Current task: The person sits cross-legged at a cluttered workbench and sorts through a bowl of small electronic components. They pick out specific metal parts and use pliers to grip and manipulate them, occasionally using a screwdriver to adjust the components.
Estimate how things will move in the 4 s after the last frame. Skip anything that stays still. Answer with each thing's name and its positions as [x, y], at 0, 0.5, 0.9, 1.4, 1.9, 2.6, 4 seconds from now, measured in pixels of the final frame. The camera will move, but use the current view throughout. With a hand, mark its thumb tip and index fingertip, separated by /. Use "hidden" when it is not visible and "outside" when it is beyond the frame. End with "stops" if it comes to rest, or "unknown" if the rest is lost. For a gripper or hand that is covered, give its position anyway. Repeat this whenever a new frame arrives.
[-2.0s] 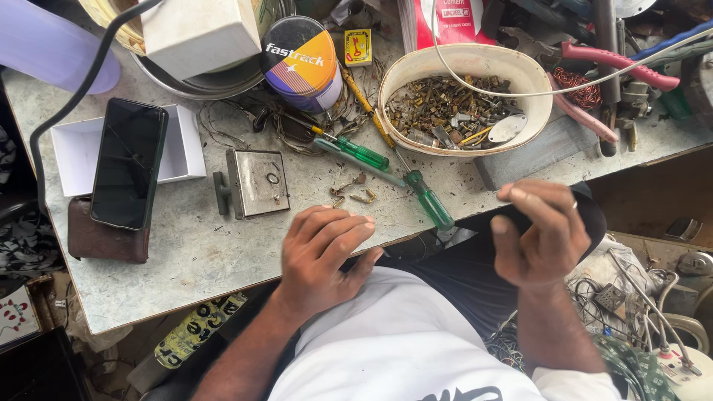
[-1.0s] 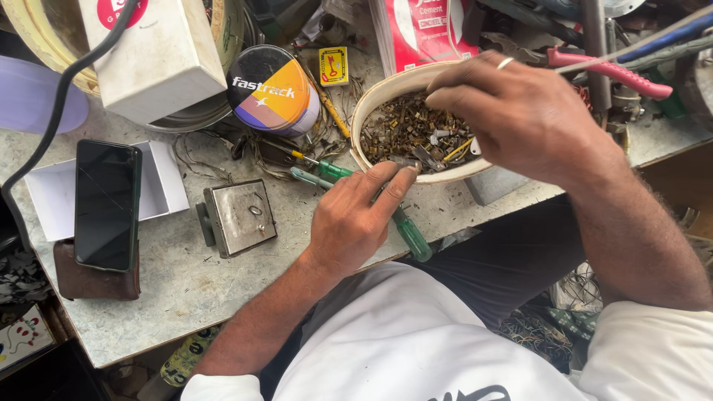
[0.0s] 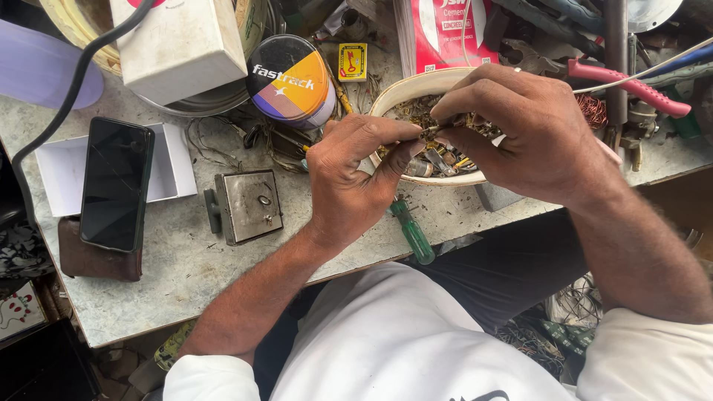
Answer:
small brass terminal: [430, 133] [420, 136] [412, 134] [394, 156] [357, 192] hidden hidden
left hand: [422, 148]/[419, 129] [416, 146]/[411, 130] [417, 159]/[404, 129] [381, 172]/[383, 161] [355, 206]/[347, 188] [352, 237]/[354, 224] [355, 237]/[348, 222]
right hand: [437, 135]/[437, 113] [428, 143]/[428, 131] [420, 146]/[424, 133] [403, 159]/[404, 150] [366, 188]/[371, 180] [447, 120]/[426, 110] [439, 114]/[442, 97]

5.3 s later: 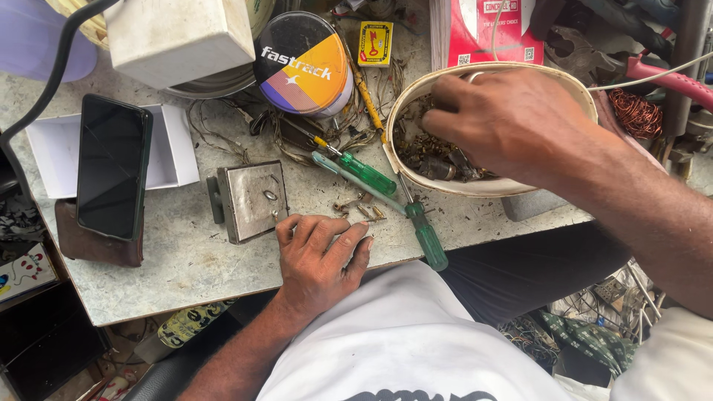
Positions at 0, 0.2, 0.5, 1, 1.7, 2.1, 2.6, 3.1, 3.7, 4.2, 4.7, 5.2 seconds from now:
small brass terminal: hidden hidden hidden [391, 251] hidden hidden [365, 227] [370, 237] [369, 239] [374, 240] [379, 242] [384, 243]
left hand: [369, 242]/[362, 229] [378, 247]/[371, 237] [393, 278]/[389, 261] [370, 220]/[406, 234] [378, 229]/[398, 208] [373, 227]/[393, 205] [368, 240]/[385, 205] [372, 241]/[384, 195] [373, 249]/[386, 202] [371, 247]/[376, 201] [353, 215]/[368, 236] [351, 221]/[399, 213]
right hand: [465, 129]/[443, 122] [464, 136]/[433, 127] [468, 134]/[439, 127] [463, 158]/[461, 127] [430, 142]/[423, 133] [485, 134]/[479, 124] [442, 145]/[438, 142] [461, 137]/[435, 129] [484, 145]/[462, 131] [472, 144]/[449, 128] [463, 140]/[430, 138] [469, 189]/[460, 167]

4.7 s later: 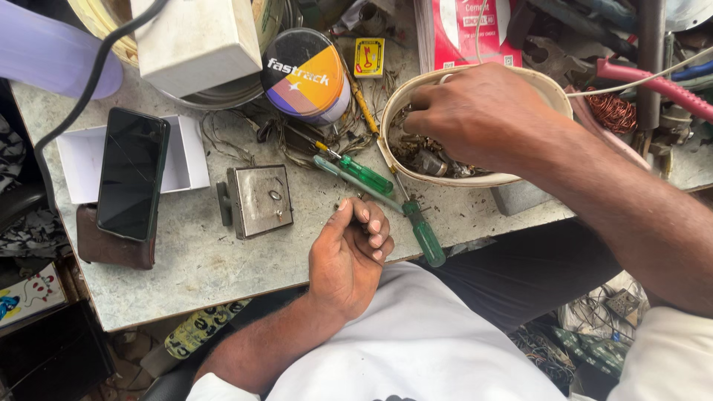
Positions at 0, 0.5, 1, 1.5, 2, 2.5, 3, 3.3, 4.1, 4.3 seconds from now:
small brass terminal: [368, 222] [373, 222] [374, 228] [376, 233] [378, 239] hidden hidden hidden hidden hidden
left hand: [344, 201]/[359, 220] [340, 202]/[385, 194] [338, 202]/[354, 236] [339, 212]/[355, 232] [352, 207]/[387, 220] [374, 220]/[381, 216] [358, 229]/[362, 248] [357, 230]/[360, 251] [363, 230]/[365, 252] [367, 234]/[371, 252]
right hand: [445, 126]/[414, 126] [445, 161]/[435, 140] [421, 133]/[419, 134] [436, 142]/[417, 129] [429, 191]/[410, 176] [458, 112]/[451, 108] [458, 116]/[445, 114] [447, 117]/[443, 114] [455, 137]/[461, 121] [466, 144]/[465, 124]

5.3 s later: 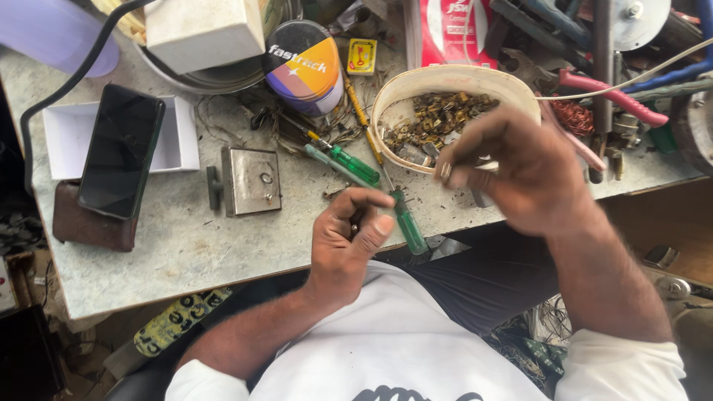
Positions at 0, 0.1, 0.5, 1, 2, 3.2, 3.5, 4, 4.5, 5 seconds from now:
small metal connector: [446, 172] [423, 214] [405, 222] [394, 222] [327, 253] hidden hidden hidden hidden hidden
left hand: [387, 224]/[390, 207] [401, 238]/[402, 204] [400, 236]/[401, 220] [388, 233]/[386, 219] [319, 257]/[330, 251] [262, 260]/[282, 260] [286, 229]/[312, 251] [316, 211]/[332, 241] [336, 218]/[332, 252] [332, 219]/[332, 252]
right hand: [454, 175]/[458, 151] [443, 213]/[448, 189] [411, 219]/[423, 200] [401, 215]/[410, 198] [327, 253]/[319, 246] [259, 215]/[255, 207] [312, 265]/[302, 241] [459, 117]/[435, 106] [441, 119]/[438, 120] [434, 103]/[439, 91]

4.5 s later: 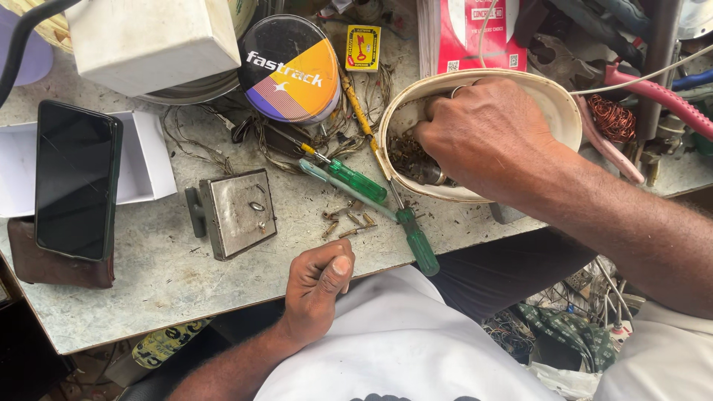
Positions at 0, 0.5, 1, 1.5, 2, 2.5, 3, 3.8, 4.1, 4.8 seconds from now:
small metal connector: hidden hidden hidden hidden hidden hidden [447, 261] [405, 267] [384, 266] [242, 244]
left hand: [341, 262]/[337, 290] [337, 264]/[336, 291] [351, 273]/[347, 298] [358, 286]/[352, 308] [362, 293]/[353, 313] [368, 303]/[357, 317] [405, 303]/[399, 263] [397, 273]/[395, 263] [380, 286]/[372, 260] [325, 332]/[328, 318]
right hand: [456, 138]/[451, 137] [452, 130]/[459, 115] [474, 138]/[475, 122] [451, 143]/[436, 130] [455, 144]/[450, 135] [440, 133]/[434, 127] [452, 259]/[449, 252] [410, 272]/[412, 256] [387, 270]/[390, 259] [267, 234]/[256, 228]

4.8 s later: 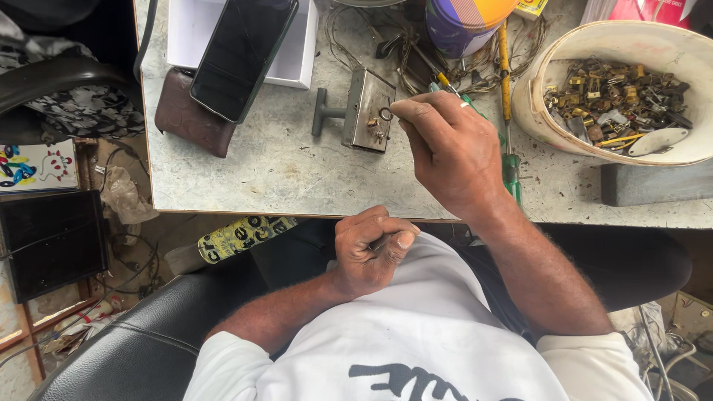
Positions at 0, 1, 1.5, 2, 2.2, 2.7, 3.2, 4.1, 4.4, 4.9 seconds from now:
green screwdriver with yellow collar: [449, 87] [449, 87] [461, 104] [486, 168] [495, 209] [499, 237] [500, 242] [555, 240] [591, 233] [543, 231]
small brass terminal: hidden [417, 219] [432, 211] [439, 187] [437, 154] [492, 135] [525, 185] [502, 176] [508, 193] [507, 213]
left hand: [412, 238]/[412, 232] [406, 224]/[421, 216] [428, 221]/[431, 208] [425, 193]/[439, 188] [421, 153]/[439, 153] [472, 130]/[495, 151] [505, 174]/[528, 193] [484, 171]/[503, 173] [499, 190]/[508, 198] [500, 205]/[503, 214]
right hand: [397, 122]/[394, 108] [419, 224]/[421, 208] [484, 142]/[482, 105] [497, 191]/[509, 167] [505, 231]/[516, 208] [504, 244]/[523, 234] [508, 253]/[512, 236] [545, 245]/[569, 233] [590, 240]/[598, 218] [514, 225]/[518, 212]

